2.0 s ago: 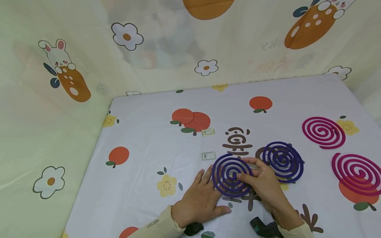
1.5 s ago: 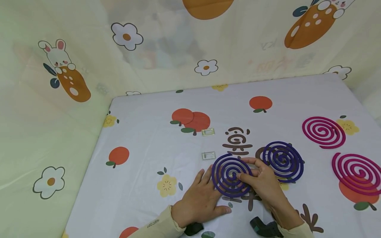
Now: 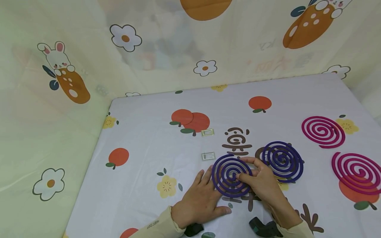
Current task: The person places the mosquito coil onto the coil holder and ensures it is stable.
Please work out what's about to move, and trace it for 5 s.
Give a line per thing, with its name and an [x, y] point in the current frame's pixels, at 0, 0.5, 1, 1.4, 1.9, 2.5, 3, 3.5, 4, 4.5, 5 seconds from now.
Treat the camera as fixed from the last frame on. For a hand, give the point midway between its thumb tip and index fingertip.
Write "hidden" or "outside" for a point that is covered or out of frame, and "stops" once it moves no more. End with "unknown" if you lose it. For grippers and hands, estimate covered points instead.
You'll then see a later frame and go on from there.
dark purple mosquito coil: [232, 176] [232, 176] [232, 176] [233, 176] [233, 176] [234, 175] [234, 170] [235, 160] [235, 153] [239, 143] [244, 135]
right hand: [243, 165] [242, 165] [242, 166] [243, 173] [243, 176] [244, 174] [244, 169] [246, 160] [246, 152] [251, 143] [256, 136]

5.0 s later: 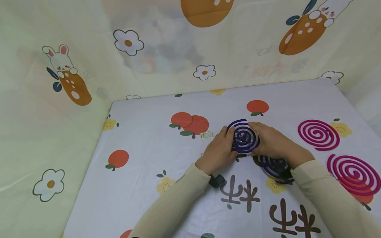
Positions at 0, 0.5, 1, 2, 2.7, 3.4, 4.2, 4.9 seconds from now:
dark purple mosquito coil: [243, 137] [247, 134] [246, 136] [249, 129] [247, 135] [246, 135] stops
left hand: [240, 139] [244, 136] [243, 137] [245, 151] unknown
right hand: [254, 138] [257, 136] [251, 134] [260, 123] [257, 127] [254, 129] stops

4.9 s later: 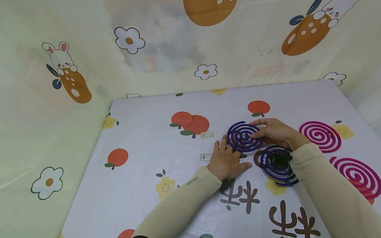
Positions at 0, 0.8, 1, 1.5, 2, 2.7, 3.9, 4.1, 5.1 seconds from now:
dark purple mosquito coil: [245, 137] [244, 136] [245, 137] [243, 138] [242, 138] [244, 138] [253, 131] [255, 129] [256, 129]
right hand: [254, 130] [253, 131] [253, 131] [253, 131] [253, 137] [256, 137] [266, 132] [267, 132] [269, 122]

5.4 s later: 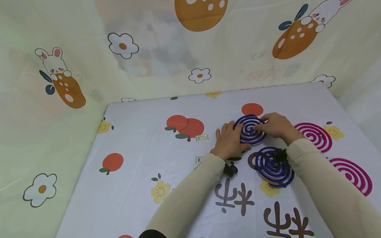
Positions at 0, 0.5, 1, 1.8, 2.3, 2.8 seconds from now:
left hand: [251, 134] [251, 134] [252, 134] [247, 122] [209, 122] [206, 134]
right hand: [263, 124] [261, 123] [261, 124] [265, 117] [293, 120] [310, 129]

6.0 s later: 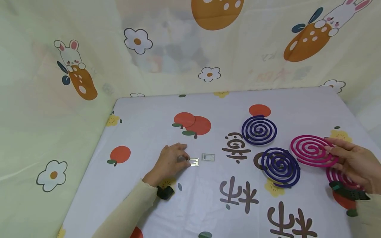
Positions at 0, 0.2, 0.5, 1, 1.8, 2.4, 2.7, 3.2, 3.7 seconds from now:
pink mosquito coil: [314, 151] [310, 153] [303, 157] [275, 166] [246, 177] [238, 181] [236, 184] stops
small metal coil holder: [193, 162] [195, 167] [198, 177] [209, 190] [224, 189] [225, 192] [222, 193] [222, 193] [225, 191]
left hand: [196, 160] [197, 166] [200, 175] [211, 186] [226, 184] [228, 179] stops
right hand: [326, 141] [323, 142] [317, 146] [290, 153] [259, 161] [249, 165] [247, 167] [246, 168] [244, 170]

